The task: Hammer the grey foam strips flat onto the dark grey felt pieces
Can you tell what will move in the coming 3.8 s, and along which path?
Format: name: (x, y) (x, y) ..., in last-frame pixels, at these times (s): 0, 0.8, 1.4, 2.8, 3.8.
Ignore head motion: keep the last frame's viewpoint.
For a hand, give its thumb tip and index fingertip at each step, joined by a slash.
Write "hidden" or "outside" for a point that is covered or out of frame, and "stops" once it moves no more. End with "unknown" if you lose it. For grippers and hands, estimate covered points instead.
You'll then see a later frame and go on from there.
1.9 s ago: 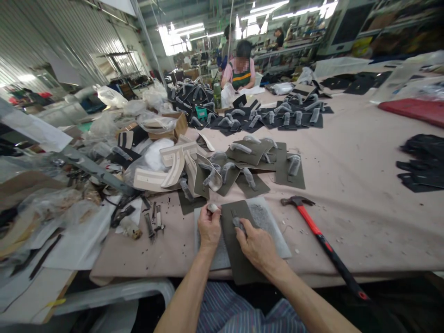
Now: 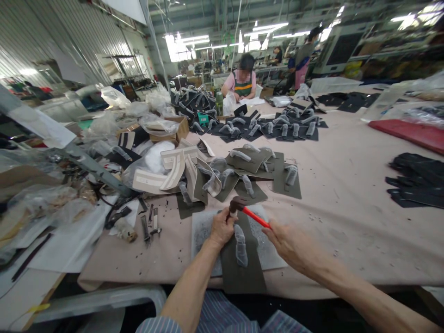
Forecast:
red and black claw hammer: (267, 226) (293, 235) (311, 242) (309, 244) (316, 215)
small metal punch: (232, 213) (234, 215) (205, 196) (234, 208) (239, 212)
dark grey felt piece with grey strip: (241, 250) (241, 250) (236, 241) (249, 247) (249, 247)
left hand: (234, 218)/(237, 216) (235, 219)/(237, 216) (216, 197)/(212, 197) (239, 211)/(239, 208) (241, 216)/(243, 214)

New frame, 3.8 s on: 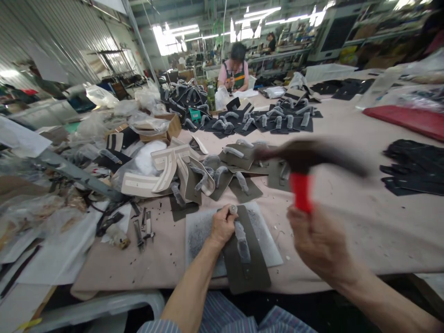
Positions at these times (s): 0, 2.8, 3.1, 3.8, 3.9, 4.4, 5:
red and black claw hammer: (307, 217) hidden (310, 242) stops
small metal punch: (232, 212) hidden (197, 219) (198, 215) (196, 215) (205, 208) (220, 205)
dark grey felt piece with grey strip: (244, 186) hidden (237, 186) (247, 187) (247, 202) (237, 245) (237, 244)

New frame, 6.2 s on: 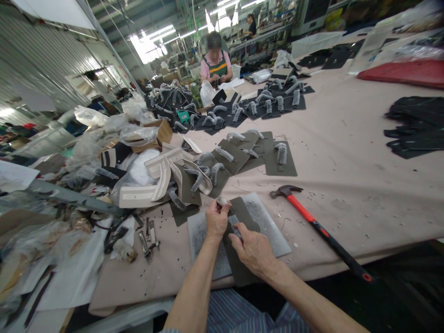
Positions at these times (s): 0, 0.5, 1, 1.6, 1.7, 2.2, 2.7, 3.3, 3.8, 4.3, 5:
red and black claw hammer: (316, 225) (310, 227) (259, 207) (270, 210) (282, 212) (311, 227) (311, 227) (311, 227) (311, 227) (312, 230) (293, 176)
small metal punch: (222, 203) (227, 205) (227, 205) (228, 205) (228, 207) (226, 206) (187, 199) (219, 204) (221, 204) (226, 206) (229, 207)
dark grey felt piece with grey strip: (243, 240) (244, 242) (244, 242) (244, 242) (244, 242) (244, 245) (238, 232) (242, 243) stops
left hand: (229, 204)/(228, 203) (231, 208)/(233, 207) (231, 209)/(233, 207) (231, 210)/(232, 208) (231, 210)/(232, 208) (231, 207)/(230, 205) (198, 197)/(197, 197) (226, 204)/(225, 203) (228, 205)/(227, 203) (231, 210)/(232, 207) (233, 211)/(234, 209)
right hand: (233, 235)/(233, 228) (304, 224)/(307, 225) (258, 206)/(266, 212) (268, 214)/(276, 222) (281, 213)/(289, 224) (249, 238)/(234, 234) (240, 224)/(240, 218) (231, 233)/(234, 222) (267, 221)/(267, 217) (299, 223)/(302, 226) (274, 190)/(277, 198)

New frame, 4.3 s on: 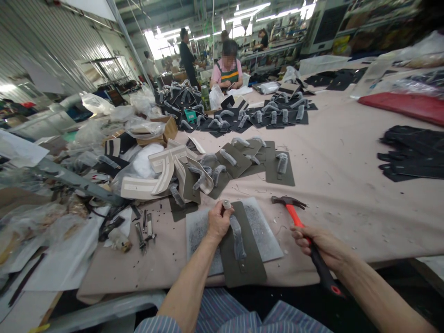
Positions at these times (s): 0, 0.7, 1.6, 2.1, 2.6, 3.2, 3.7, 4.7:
red and black claw hammer: (305, 237) (299, 181) (300, 230) stops
small metal punch: (226, 206) (229, 208) (224, 207) hidden hidden (203, 216) (204, 215) (225, 205)
dark grey felt piece with grey strip: (280, 166) (280, 166) (280, 166) (280, 166) (280, 166) (277, 165) (257, 214) (241, 244)
right hand: (294, 229)/(296, 232) (279, 192)/(280, 201) (234, 239)/(233, 228) unknown

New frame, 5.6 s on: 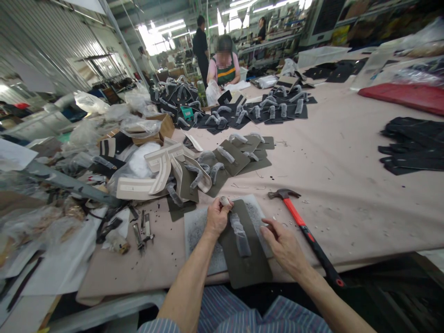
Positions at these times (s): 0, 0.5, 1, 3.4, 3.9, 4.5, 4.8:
red and black claw hammer: (305, 229) (305, 229) (296, 208) hidden hidden (306, 225) (306, 225)
small metal punch: (224, 203) (225, 202) (231, 206) hidden hidden (196, 211) (204, 211)
dark grey felt piece with grey strip: (242, 242) (242, 242) (242, 242) hidden hidden (232, 225) (239, 245)
right hand: (264, 227)/(261, 221) (305, 228)/(309, 226) (287, 206)/(288, 216) unknown

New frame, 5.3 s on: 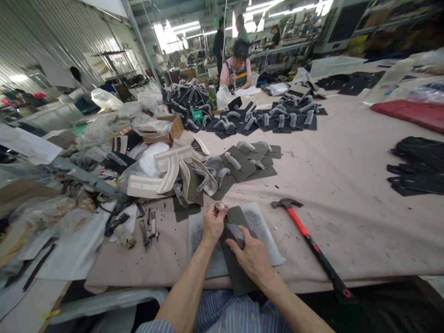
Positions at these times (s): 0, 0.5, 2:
red and black claw hammer: (308, 239) (308, 239) (296, 239)
small metal punch: (219, 207) (221, 209) (226, 216)
left hand: (227, 208)/(223, 204) (227, 209)/(225, 206) (229, 218)/(232, 216)
right hand: (231, 239)/(239, 226) (222, 241)/(232, 226) (287, 224)/(286, 234)

